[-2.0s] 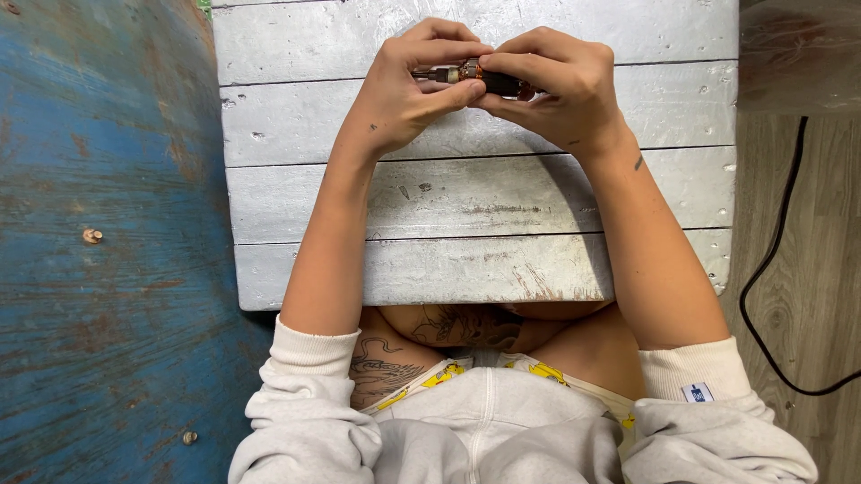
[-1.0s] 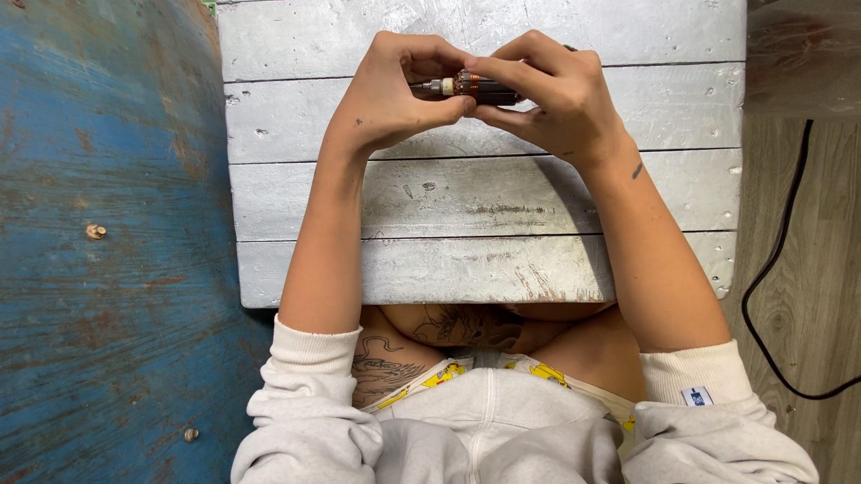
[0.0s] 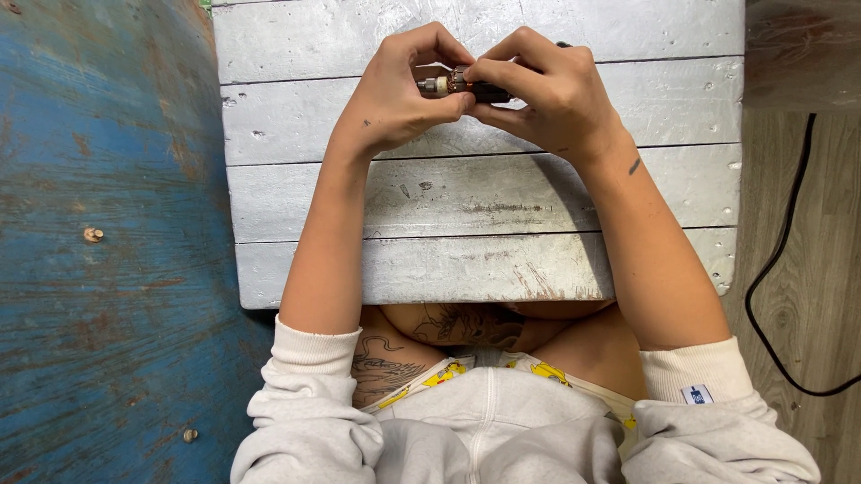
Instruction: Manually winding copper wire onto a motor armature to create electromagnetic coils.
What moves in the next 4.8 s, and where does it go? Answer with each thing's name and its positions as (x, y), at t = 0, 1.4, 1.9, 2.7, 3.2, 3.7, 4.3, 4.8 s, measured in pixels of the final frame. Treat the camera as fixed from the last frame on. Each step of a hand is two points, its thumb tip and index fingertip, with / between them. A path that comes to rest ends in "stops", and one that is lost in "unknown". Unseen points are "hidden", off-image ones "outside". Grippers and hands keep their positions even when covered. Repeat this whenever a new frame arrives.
motor armature with steel shaft: (484, 89) (460, 30) (409, 9) (501, 130) (488, 66) (473, 56) (474, 120) (465, 62)
left hand: (469, 108)/(467, 74) (441, 47)/(449, 17) (384, 19)/(411, 3) (484, 142)/(499, 95) (479, 77)/(480, 56) (449, 66)/(476, 50) (456, 139)/(458, 110) (457, 87)/(454, 47)
right hand: (465, 91)/(470, 74) (476, 85)/(474, 22) (492, 64)/(488, 78) (516, 92)/(536, 94) (487, 98)/(504, 111) (489, 83)/(486, 89) (480, 84)/(502, 88) (477, 69)/(477, 64)

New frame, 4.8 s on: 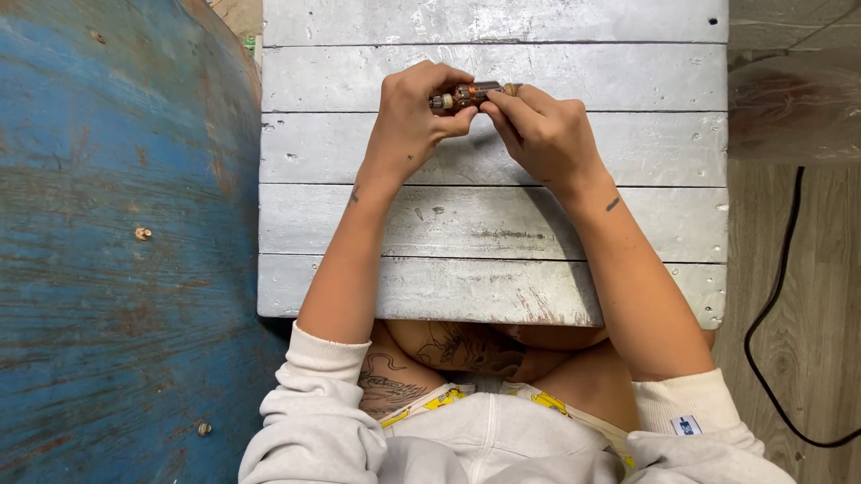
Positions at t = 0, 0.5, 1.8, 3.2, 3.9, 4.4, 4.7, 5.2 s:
motor armature with steel shaft: (482, 94) (467, 50) (483, 142) (504, 49) (496, 98) (481, 117) (485, 147) (502, 142)
small star-shaped copper wire coil: hidden hidden hidden (514, 151) (526, 199) stops
left hand: (474, 115)/(473, 81) (462, 78)/(451, 36) (470, 156)/(476, 124) (496, 85)/(482, 32) (471, 101)/(497, 81) (459, 114)/(491, 105) (472, 144)/(491, 133) (487, 148)/(489, 124)
right hand: (491, 100)/(492, 97) (497, 92)/(486, 65) (507, 121)/(506, 120) (539, 75)/outside (518, 112)/(513, 125) (533, 97)/(519, 115) (520, 111)/(518, 126) (511, 106)/(523, 112)

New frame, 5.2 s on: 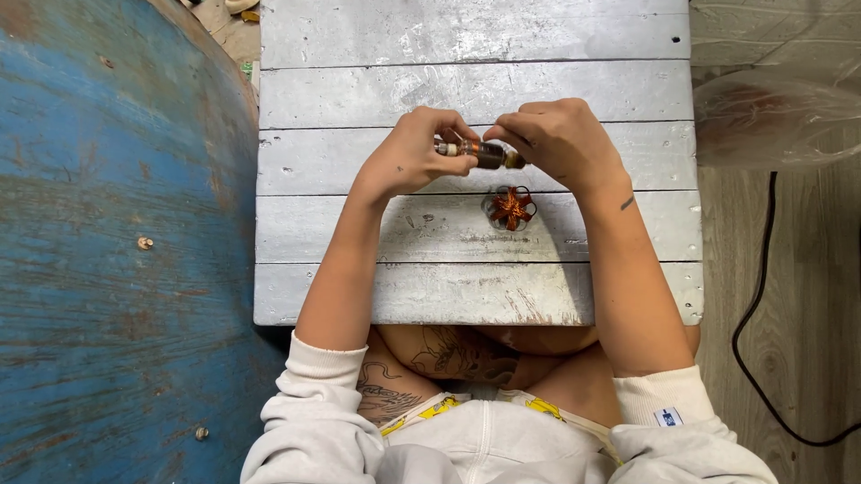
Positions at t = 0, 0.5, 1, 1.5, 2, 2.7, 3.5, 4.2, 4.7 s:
motor armature with steel shaft: (486, 155) (484, 137) (478, 103) (473, 83) (467, 74) (468, 116) (473, 131) (491, 139) (491, 140)
left hand: (472, 160)/(473, 138) (469, 147)/(471, 122) (472, 121)/(470, 94) (465, 97)/(466, 78) (459, 91)/(460, 72) (447, 122)/(465, 116) (466, 133)/(465, 128) (482, 138)/(469, 116) (481, 138)/(471, 125)
right hand: (492, 121)/(504, 126) (502, 105)/(510, 121) (500, 101)/(498, 96) (491, 91)/(502, 61) (482, 103)/(483, 79) (493, 123)/(535, 47) (491, 146)/(487, 115) (484, 160)/(476, 125) (477, 160)/(474, 127)

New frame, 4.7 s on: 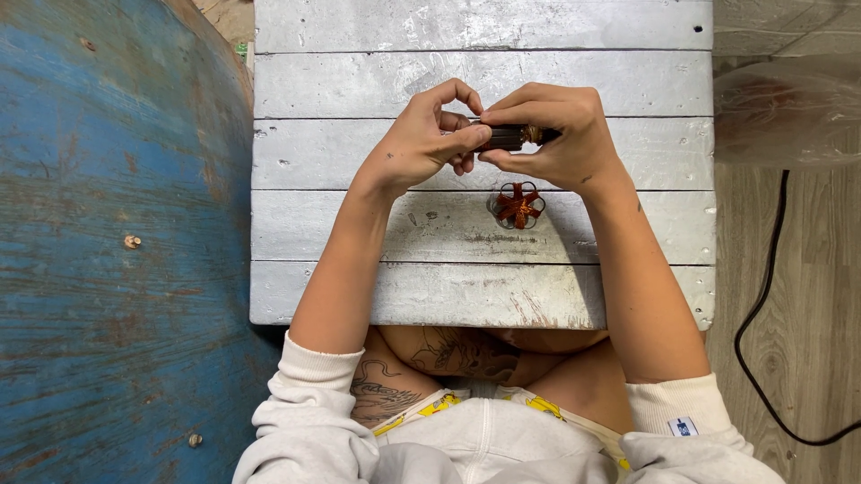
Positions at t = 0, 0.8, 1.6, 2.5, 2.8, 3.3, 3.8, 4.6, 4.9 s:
motor armature with steel shaft: (502, 136) (500, 131) (502, 125) (479, 57) (455, 42) (458, 52) (488, 134) (488, 136) (482, 99)
left hand: (491, 133)/(481, 119) (488, 128)/(474, 115) (486, 134)/(480, 114) (463, 80)/(472, 49) (436, 64)/(458, 41) (430, 67)/(461, 52) (467, 150)/(490, 113) (483, 149)/(489, 139) (481, 108)/(478, 101)
right hand: (486, 156)/(484, 121) (476, 145)/(481, 119) (475, 139)/(484, 113) (490, 91)/(504, 48) (487, 88)/(486, 119) (496, 81)/(498, 111) (510, 108)/(511, 109) (494, 124)/(500, 125) (493, 113)/(481, 91)

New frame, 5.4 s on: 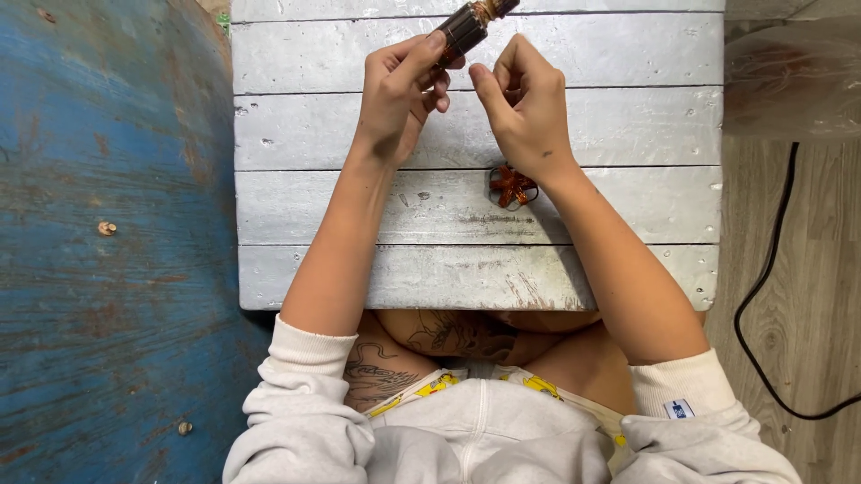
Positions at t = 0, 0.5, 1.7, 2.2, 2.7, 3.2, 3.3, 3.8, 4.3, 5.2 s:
motor armature with steel shaft: (461, 31) (474, 68) (462, 154) (470, 75) (473, 46) (480, 58) (480, 62) (484, 78) (492, 93) (490, 93)
left hand: (440, 43)/(461, 48) (445, 75)/(470, 75) (444, 161)/(449, 154) (462, 80)/(467, 92) (451, 51)/(471, 59) (456, 65)/(480, 64) (459, 73)/(479, 62) (468, 87)/(481, 81) (473, 107)/(486, 93) (472, 100)/(481, 103)
right hand: (474, 69)/(498, 93) (478, 89)/(489, 73) (481, 117)/(489, 116) (483, 91)/(471, 73) (497, 54)/outside (481, 88)/outside (484, 93)/outside (481, 107)/(486, 58) (485, 125)/(482, 76) (474, 118)/(474, 75)

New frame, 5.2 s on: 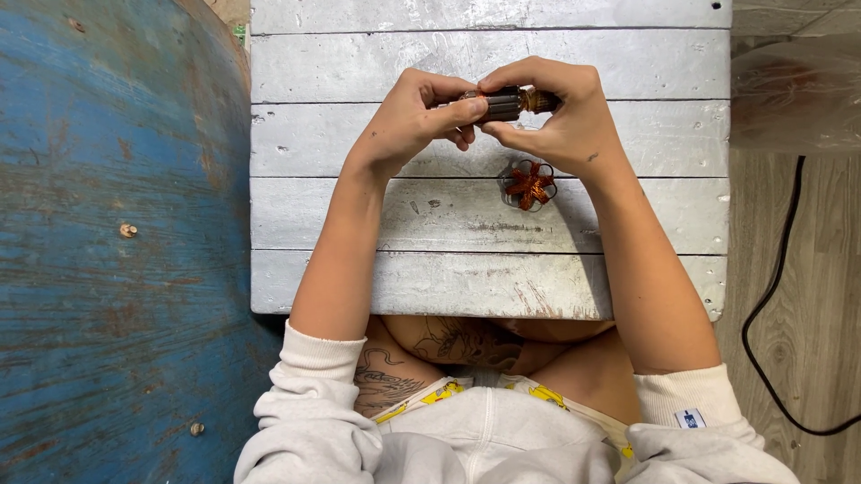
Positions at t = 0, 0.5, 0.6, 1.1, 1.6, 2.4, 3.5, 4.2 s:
motor armature with steel shaft: (500, 105) (491, 80) (487, 70) (480, 35) (486, 39) (483, 73) (487, 111) (485, 112)
left hand: (484, 111)/(492, 115) (479, 98)/(487, 75) (476, 88)/(482, 60) (470, 57)/(470, 28) (473, 60)/(479, 33) (463, 86)/(483, 77) (473, 122)/(479, 109) (474, 120)/(480, 108)
right hand: (485, 129)/(485, 88) (508, 94)/(530, 6) (511, 80)/outside (499, 73)/(497, 113) (502, 76)/(521, 133) (501, 93)/outside (484, 128)/(477, 96) (479, 130)/(476, 96)

